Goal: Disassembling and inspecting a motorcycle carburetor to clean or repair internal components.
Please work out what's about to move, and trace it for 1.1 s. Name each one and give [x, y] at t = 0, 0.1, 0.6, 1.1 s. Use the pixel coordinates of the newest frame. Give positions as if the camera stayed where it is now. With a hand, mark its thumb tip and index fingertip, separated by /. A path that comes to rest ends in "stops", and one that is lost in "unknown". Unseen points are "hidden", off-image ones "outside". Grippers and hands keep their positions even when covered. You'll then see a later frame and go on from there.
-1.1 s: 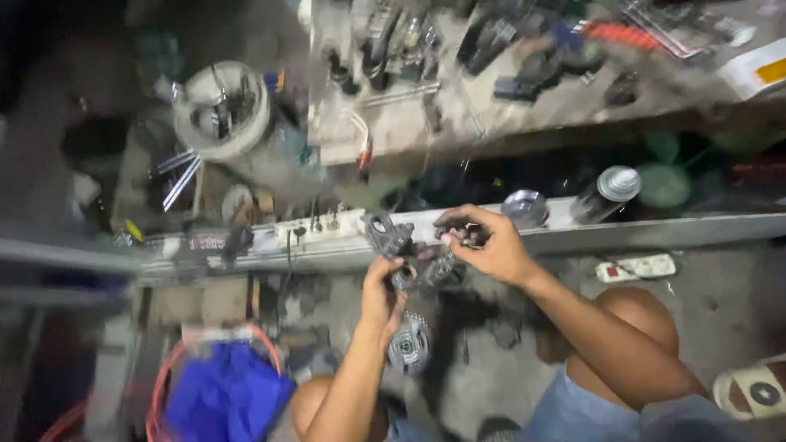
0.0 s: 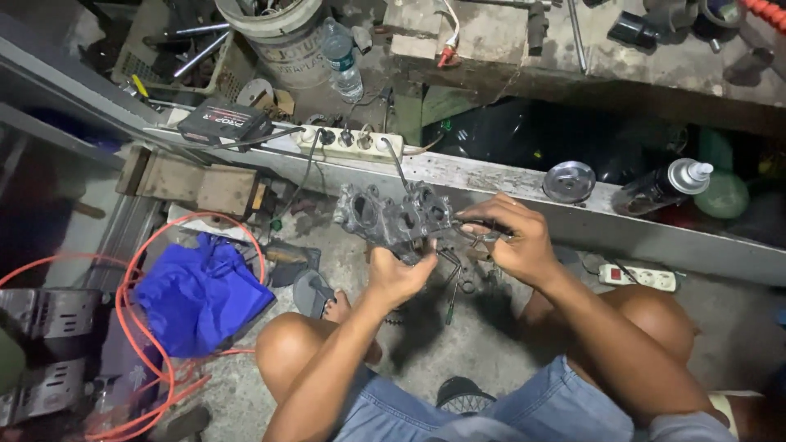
left hand: [435, 253]/[424, 249] [432, 262]/[420, 262] [437, 255]/[421, 256] [437, 241]/[433, 235]
right hand: [462, 223]/[463, 219] [462, 223]/[462, 221] [468, 226]/[472, 229] [469, 233]/[471, 235]

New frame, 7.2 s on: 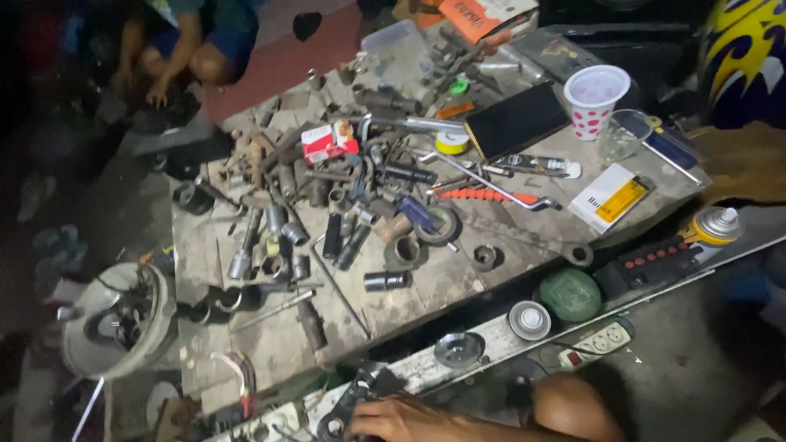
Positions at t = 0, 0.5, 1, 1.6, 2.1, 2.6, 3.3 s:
right hand: outside/[349, 439] outside outside outside outside outside outside

